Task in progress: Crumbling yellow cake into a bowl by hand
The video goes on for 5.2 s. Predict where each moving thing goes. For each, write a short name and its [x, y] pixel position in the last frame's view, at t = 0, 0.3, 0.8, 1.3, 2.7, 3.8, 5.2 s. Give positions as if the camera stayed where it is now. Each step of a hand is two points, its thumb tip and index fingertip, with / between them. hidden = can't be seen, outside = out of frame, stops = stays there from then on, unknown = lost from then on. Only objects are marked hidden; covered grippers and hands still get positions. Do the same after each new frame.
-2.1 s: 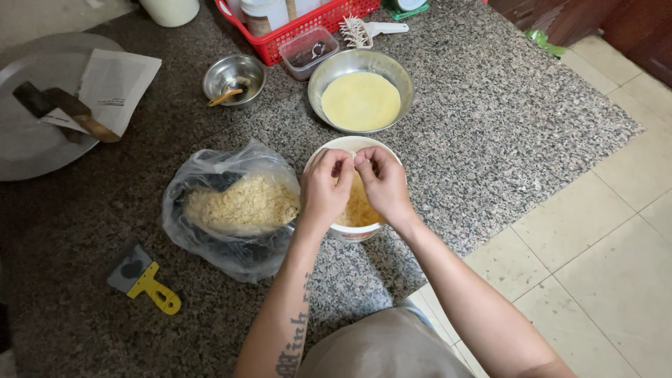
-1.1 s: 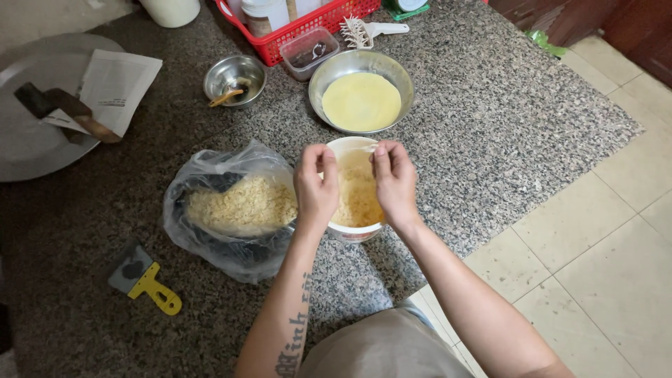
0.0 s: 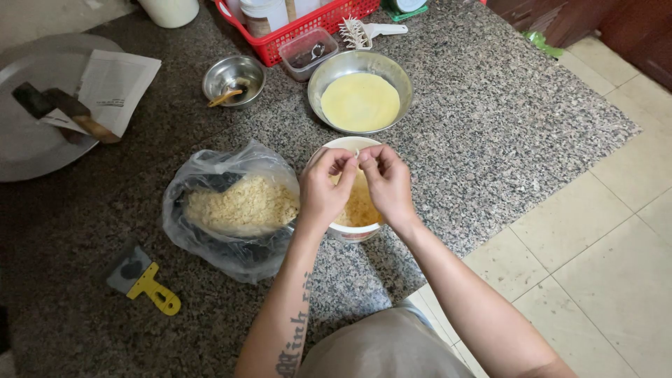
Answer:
left hand: [353, 160]/[351, 160] [340, 156]/[340, 159] [352, 159]/[346, 149] [353, 159]/[349, 154] [333, 152]/[336, 155] [344, 160]/[346, 152] [341, 155]/[341, 154]
right hand: [362, 151]/[359, 155] [362, 153]/[358, 159] [363, 154]/[358, 157] [365, 163]/[359, 141] [366, 150]/[357, 157] [364, 162]/[357, 143] [361, 153]/[356, 157]

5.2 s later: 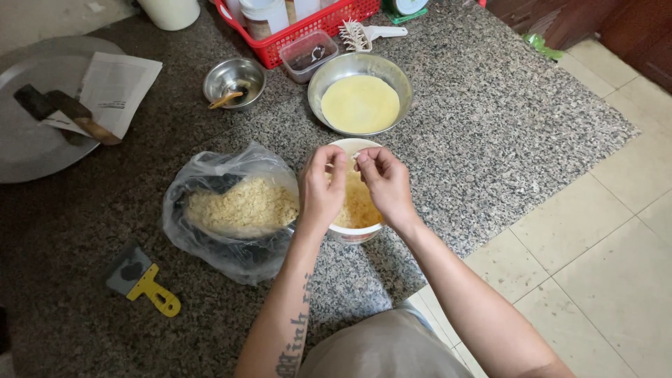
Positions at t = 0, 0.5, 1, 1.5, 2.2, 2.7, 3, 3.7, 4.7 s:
right hand: [362, 154]/[357, 158] [362, 155]/[354, 159] [361, 155]/[354, 161] [364, 166]/[359, 141] [367, 158]/[359, 146] [364, 154]/[358, 158] [357, 158]/[354, 165] [353, 161]/[350, 165] [364, 165]/[360, 148]

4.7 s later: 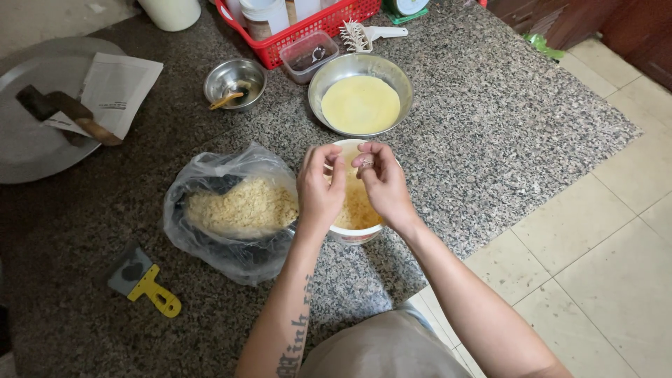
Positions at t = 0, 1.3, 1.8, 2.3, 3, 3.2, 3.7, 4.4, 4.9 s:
small clump of pale yellow cake: [364, 164] [352, 161] [351, 162] [351, 162] [366, 161] [362, 165] stops
left hand: [341, 158]/[339, 153] [345, 161]/[349, 160] [345, 162]/[346, 164] [340, 157]/[342, 159] [337, 158]/[339, 160] [335, 157]/[338, 161] [365, 178]/[363, 173] [342, 161]/[342, 162] [335, 157]/[338, 158]
right hand: [364, 166]/[360, 148] [351, 163]/[350, 164] [353, 162]/[352, 167] [360, 157]/[356, 161] [374, 150]/[364, 162] [369, 154]/[362, 163] [388, 146]/[368, 139] [360, 159]/[360, 148] [364, 158]/[367, 144]

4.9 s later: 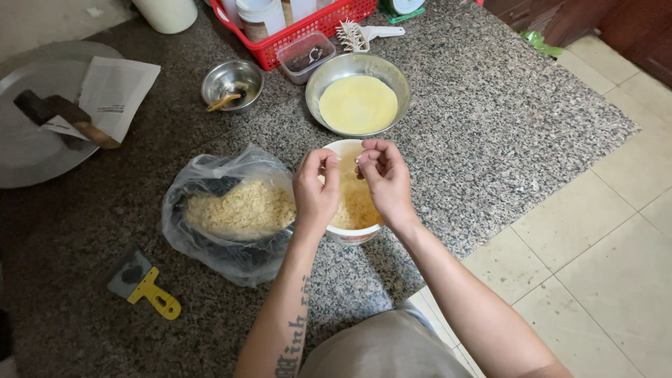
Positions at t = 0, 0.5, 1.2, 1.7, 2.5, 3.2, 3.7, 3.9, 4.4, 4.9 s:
small clump of pale yellow cake: [357, 162] [355, 163] [343, 161] hidden hidden hidden hidden hidden hidden hidden
small clump of pale yellow cake: hidden hidden hidden hidden [281, 182] [271, 180] [354, 171] [357, 167] [353, 160] [357, 154]
left hand: [332, 157]/[335, 158] [336, 158]/[341, 158] [335, 157]/[338, 164] [309, 166]/[313, 158] [291, 199]/[287, 193] [270, 181]/[269, 170] [342, 166]/[350, 160] [346, 162]/[352, 155] [350, 161]/[351, 158] [336, 157]/[340, 158]
right hand: [361, 157]/[364, 144] [363, 161]/[364, 148] [364, 157]/[356, 148] [347, 178]/[337, 165] [356, 180]/[352, 162] [345, 175]/[333, 169] [356, 170]/[351, 154] [359, 164]/[352, 152] [356, 160]/[355, 156] [362, 154]/[356, 154]

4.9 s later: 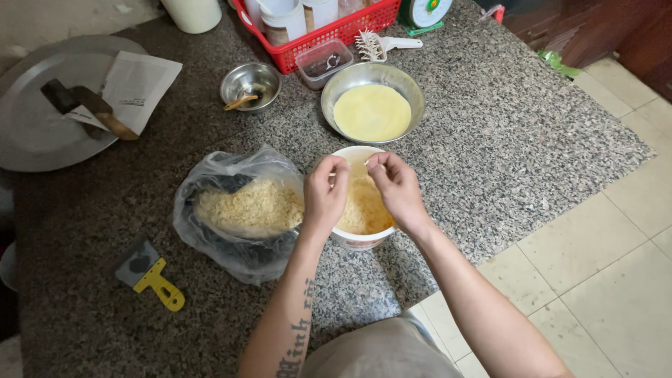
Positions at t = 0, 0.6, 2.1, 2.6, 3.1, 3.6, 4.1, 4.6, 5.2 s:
small clump of pale yellow cake: [364, 164] [364, 164] [368, 169] [362, 163] [358, 169] [358, 170] [362, 167] [363, 172] [377, 170]
right hand: [370, 164]/[364, 163] [370, 163]/[365, 164] [377, 168]/[363, 156] [374, 160]/[367, 163] [359, 171]/[357, 170] [359, 170]/[358, 172] [367, 162]/[363, 166] [358, 171]/[359, 174] [372, 175]/[370, 156]

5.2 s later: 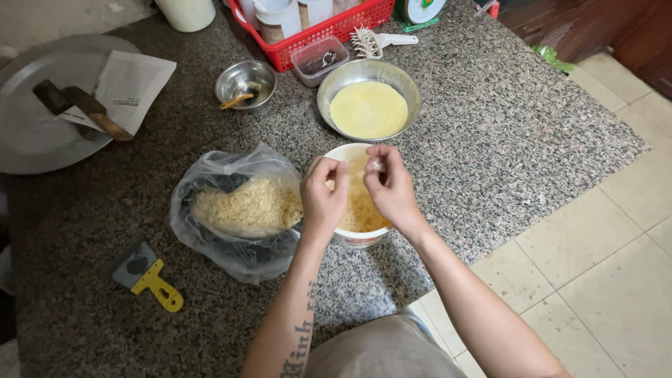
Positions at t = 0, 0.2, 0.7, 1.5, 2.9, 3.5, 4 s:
small clump of pale yellow cake: [375, 166] [366, 169] [360, 165] [361, 167] [366, 169] [363, 169] [357, 166]
left hand: [341, 167]/[342, 173] [353, 172]/[355, 163] [345, 161]/[346, 161] [357, 167]/[356, 169] [360, 171]/[359, 166] [356, 168]/[355, 169] [350, 164]/[351, 164]
right hand: [369, 172]/[368, 152] [371, 168]/[362, 146] [372, 163]/[361, 153] [367, 165]/[362, 167] [367, 169]/[360, 143] [369, 168]/[358, 150] [369, 160]/[356, 164]

